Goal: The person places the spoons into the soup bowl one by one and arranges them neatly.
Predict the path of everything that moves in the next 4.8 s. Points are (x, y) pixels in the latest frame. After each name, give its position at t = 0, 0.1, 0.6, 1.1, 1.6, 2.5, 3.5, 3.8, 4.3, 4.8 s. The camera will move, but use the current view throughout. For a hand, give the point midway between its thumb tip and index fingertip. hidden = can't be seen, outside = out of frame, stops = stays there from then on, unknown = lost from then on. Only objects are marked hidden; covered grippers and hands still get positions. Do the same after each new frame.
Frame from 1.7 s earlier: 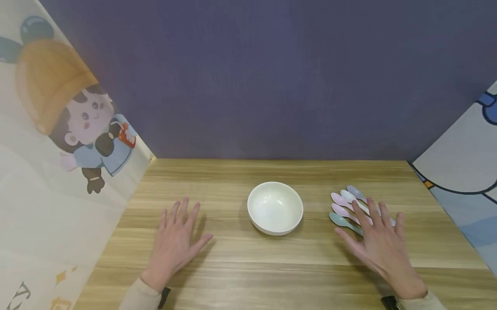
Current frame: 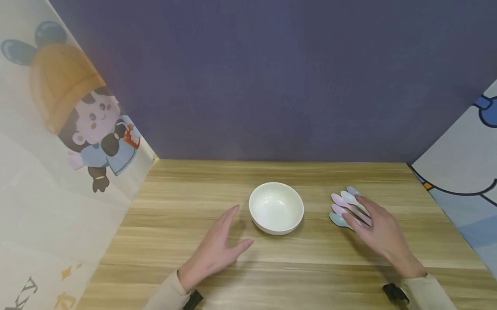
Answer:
lavender plastic spoon: (356, 193) (356, 193) (356, 193) (356, 193) (356, 193) (356, 193) (361, 202) stops
left hand: (246, 223) (247, 222) (251, 221) (257, 218) (259, 218) (261, 214) stops
right hand: (354, 206) (354, 206) (362, 201) (367, 199) (369, 198) (367, 201) (371, 203) stops

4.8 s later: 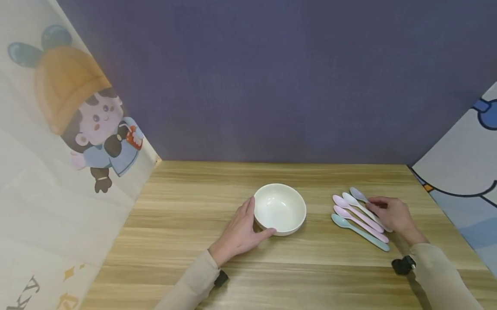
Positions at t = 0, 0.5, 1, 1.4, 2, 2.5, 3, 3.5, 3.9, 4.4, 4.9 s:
lavender plastic spoon: (367, 201) (368, 201) (368, 201) (366, 200) (365, 200) (365, 201) (363, 201) (361, 202) (359, 201) stops
right hand: (373, 203) (374, 203) (372, 202) (371, 202) (370, 202) (369, 203) (367, 204) (366, 203) (363, 203) stops

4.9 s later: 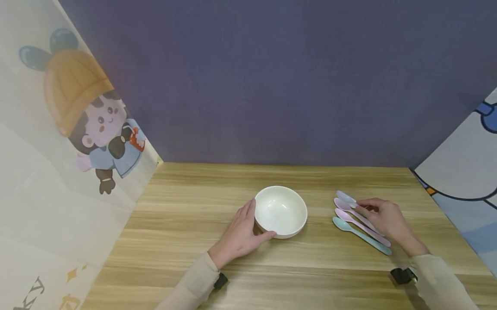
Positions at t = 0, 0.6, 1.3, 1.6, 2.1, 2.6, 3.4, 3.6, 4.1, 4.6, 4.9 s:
lavender plastic spoon: (357, 203) (354, 205) (353, 207) (351, 208) (347, 208) (345, 208) (342, 210) (341, 210) (338, 212) (335, 213) (333, 212)
right hand: (361, 207) (359, 209) (356, 210) (354, 210) (351, 211) (348, 213) (345, 214) (344, 214) (340, 215) (337, 216) (335, 215)

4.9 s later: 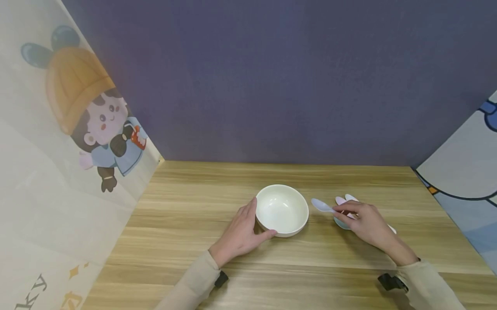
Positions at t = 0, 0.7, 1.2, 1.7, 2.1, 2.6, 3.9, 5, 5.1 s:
lavender plastic spoon: (335, 211) (327, 211) (323, 211) (314, 211) (308, 210) (302, 210) (292, 213) stops
right hand: (337, 214) (330, 216) (326, 216) (317, 215) (310, 215) (305, 214) (294, 215) stops

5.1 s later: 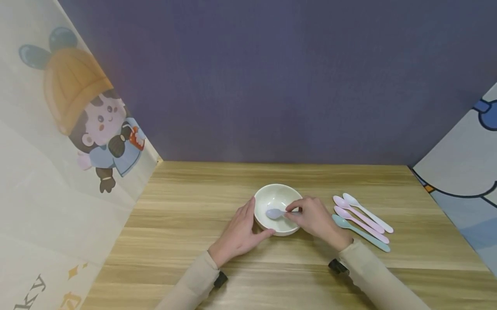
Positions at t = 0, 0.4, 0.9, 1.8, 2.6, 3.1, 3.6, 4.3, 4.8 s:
right hand: (288, 215) (288, 215) (289, 214) (308, 201) (321, 201) (327, 201) (335, 200) (346, 199) (354, 198)

